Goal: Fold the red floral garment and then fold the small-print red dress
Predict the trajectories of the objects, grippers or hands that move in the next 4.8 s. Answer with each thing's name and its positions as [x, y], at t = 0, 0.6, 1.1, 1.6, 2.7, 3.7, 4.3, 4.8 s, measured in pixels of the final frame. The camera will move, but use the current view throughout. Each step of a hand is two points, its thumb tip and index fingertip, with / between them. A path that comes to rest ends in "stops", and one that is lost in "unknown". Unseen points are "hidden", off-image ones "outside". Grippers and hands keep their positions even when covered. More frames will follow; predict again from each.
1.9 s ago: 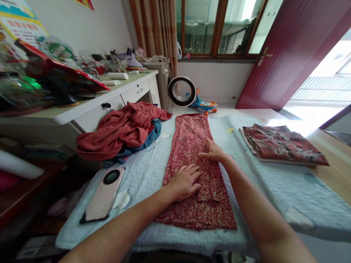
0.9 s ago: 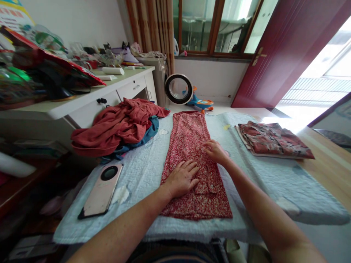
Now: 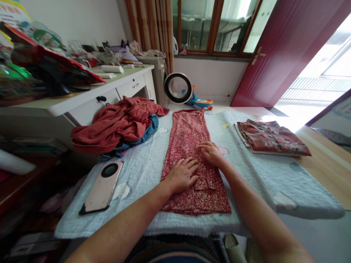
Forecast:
left hand: [199, 177]/[201, 166] [199, 177]/[200, 166] [199, 178]/[201, 168] [198, 179]/[203, 174] [207, 196]/[213, 181] [202, 182]/[205, 175] [179, 162]/[181, 161] [178, 154]/[179, 152]
right hand: [203, 151]/[197, 148] [199, 145]/[200, 139] [197, 152]/[196, 146] [204, 152]/[204, 143] [210, 156]/[209, 150] [204, 153]/[202, 151] [189, 163]/[186, 157] [186, 167]/[182, 157]

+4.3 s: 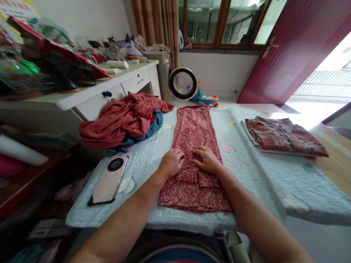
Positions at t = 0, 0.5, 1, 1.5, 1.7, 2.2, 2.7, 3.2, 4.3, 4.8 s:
left hand: [183, 159]/[185, 158] [182, 150]/[183, 149] [183, 135]/[186, 133] [184, 130]/[184, 129] [182, 125]/[182, 125] [179, 122]/[175, 122] [178, 119]/[174, 121] [178, 120]/[179, 118] [178, 144]/[180, 140] [185, 171]/[189, 167]

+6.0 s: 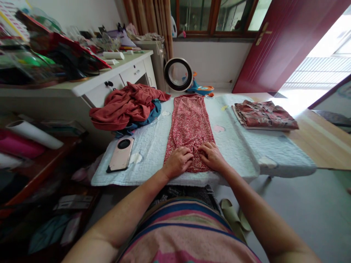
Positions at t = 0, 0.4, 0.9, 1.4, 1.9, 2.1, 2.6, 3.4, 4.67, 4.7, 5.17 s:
left hand: [192, 162]/[193, 159] [193, 176]/[193, 164] [187, 169]/[192, 166] [191, 163]/[193, 161] [184, 167]/[190, 160] [186, 169]/[191, 164] [189, 163]/[192, 160] [190, 163]/[193, 160] [192, 156]/[197, 152] [192, 155]/[196, 152] [191, 149]/[194, 150]
right hand: [200, 154]/[197, 151] [197, 168]/[195, 159] [196, 173]/[195, 159] [197, 164]/[193, 160] [204, 167]/[200, 156] [209, 168]/[204, 160] [208, 163]/[204, 160] [214, 158]/[209, 157] [207, 145]/[205, 145] [207, 145]/[204, 145] [207, 156]/[203, 145]

